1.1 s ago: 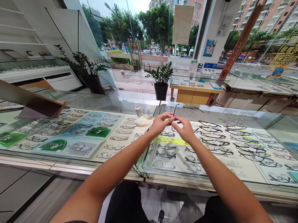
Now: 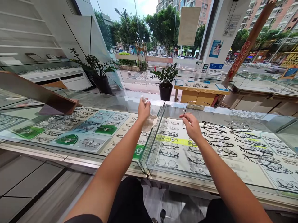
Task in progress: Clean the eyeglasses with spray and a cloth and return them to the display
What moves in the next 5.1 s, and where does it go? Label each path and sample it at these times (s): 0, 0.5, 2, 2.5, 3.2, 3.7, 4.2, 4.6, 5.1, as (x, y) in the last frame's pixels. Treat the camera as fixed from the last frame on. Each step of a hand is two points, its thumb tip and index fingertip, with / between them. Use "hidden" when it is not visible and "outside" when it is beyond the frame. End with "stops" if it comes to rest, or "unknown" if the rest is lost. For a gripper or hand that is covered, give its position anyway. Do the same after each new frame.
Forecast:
black thin-framed eyeglasses: (188, 112) (187, 110) (189, 110) (188, 110) (191, 109) (191, 110) (191, 109) (190, 108) (182, 112)
small white spray bottle: (144, 101) (163, 114) hidden hidden (138, 102) (141, 107) stops
beige cleaning cloth: (150, 121) (150, 121) (150, 121) (150, 121) (150, 121) (150, 121) (150, 123) (158, 113) (174, 113)
left hand: (150, 103)/(149, 100) (161, 101)/(164, 118) (178, 119)/(170, 126) (178, 120)/(171, 127) (143, 106)/(141, 105) (143, 108)/(137, 103) (155, 119)/(154, 116) (158, 103)/(154, 108) (173, 111)/(168, 113)
right hand: (183, 118)/(180, 119) (180, 118)/(177, 120) (182, 116)/(178, 118) (181, 116)/(177, 118) (183, 116)/(180, 117) (183, 116)/(179, 118) (183, 116)/(179, 117) (182, 116)/(178, 118) (177, 119)/(174, 124)

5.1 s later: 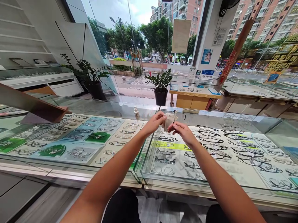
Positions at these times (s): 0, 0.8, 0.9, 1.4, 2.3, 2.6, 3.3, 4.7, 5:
black thin-framed eyeglasses: (177, 117) (174, 119) (174, 119) (172, 117) (171, 120) (172, 119) (185, 113) (182, 114) (188, 111)
beige cleaning cloth: (168, 121) (177, 120) (177, 120) (175, 121) (171, 124) (172, 123) (170, 124) (172, 134) (166, 121)
left hand: (169, 116)/(163, 119) (171, 118)/(167, 117) (172, 119)/(166, 116) (169, 115)/(169, 124) (168, 116)/(169, 125) (173, 123)/(172, 122) (170, 115)/(170, 123) (174, 118)/(177, 122) (163, 109)/(164, 117)
right hand: (172, 124)/(169, 129) (171, 125)/(168, 131) (171, 126)/(168, 131) (171, 126)/(168, 131) (172, 127)/(170, 133) (172, 127)/(170, 130) (183, 117)/(180, 119) (174, 122)/(173, 123) (184, 116)/(181, 116)

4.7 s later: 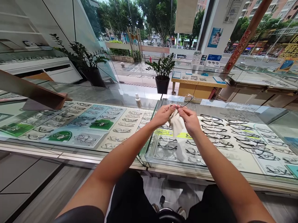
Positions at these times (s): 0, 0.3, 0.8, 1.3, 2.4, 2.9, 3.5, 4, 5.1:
black thin-framed eyeglasses: (186, 102) (193, 99) (193, 98) (186, 103) (194, 59) (196, 63) (193, 64) (195, 60) (194, 61)
beige cleaning cloth: (176, 122) (170, 108) (153, 106) hidden hidden hidden hidden hidden (153, 110)
left hand: (177, 106)/(180, 110) (166, 96)/(166, 105) (152, 97)/(153, 100) (174, 110)/(168, 89) (186, 69)/(171, 50) (187, 70)/(171, 55) (188, 72)/(171, 55) (188, 72)/(173, 50) (182, 71)/(169, 48)
right hand: (178, 110)/(176, 112) (188, 105)/(185, 104) (192, 103)/(190, 104) (188, 108)/(186, 112) (207, 74)/(217, 58) (208, 73)/(216, 58) (208, 74)/(212, 60) (208, 72)/(215, 54) (221, 59)/(215, 59)

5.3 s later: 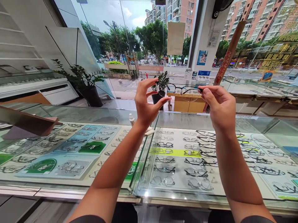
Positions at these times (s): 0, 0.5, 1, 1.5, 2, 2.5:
black thin-framed eyeglasses: (183, 90) (182, 93) (183, 110) (179, 110) (193, 106) (195, 122)
left hand: (171, 99)/(158, 80) (173, 101)/(167, 84) (179, 115)/(178, 96) (177, 112)/(176, 92) (174, 107)/(173, 100) (196, 126)/(190, 128)
right hand: (204, 89)/(201, 89) (202, 91)/(200, 91) (184, 111)/(186, 113) (180, 112)/(182, 113) (192, 108)/(194, 108) (193, 124)/(192, 124)

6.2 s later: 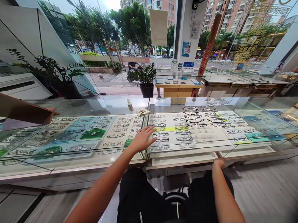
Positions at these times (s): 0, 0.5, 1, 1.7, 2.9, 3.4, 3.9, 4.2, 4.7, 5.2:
black thin-framed eyeglasses: hidden hidden (220, 123) (219, 123) (209, 134) (208, 132) (207, 129) (213, 138) (217, 139) (217, 139)
glass-fronted display drawer: (210, 158) (213, 168) (215, 171) stops
right hand: (221, 157)/(222, 161) (226, 166)/(224, 168) unknown

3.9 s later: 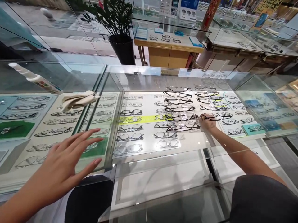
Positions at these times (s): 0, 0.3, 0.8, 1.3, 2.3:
black thin-framed eyeglasses: (198, 122) (204, 135) (210, 141) stops
thin metal-framed eyeglasses: (204, 88) (204, 88) (204, 88) (204, 88) (210, 82)
right hand: (201, 121)/(201, 121) (208, 135)/(207, 135) (214, 168)/(216, 167) (211, 93)/(210, 89) (210, 86)/(214, 89)

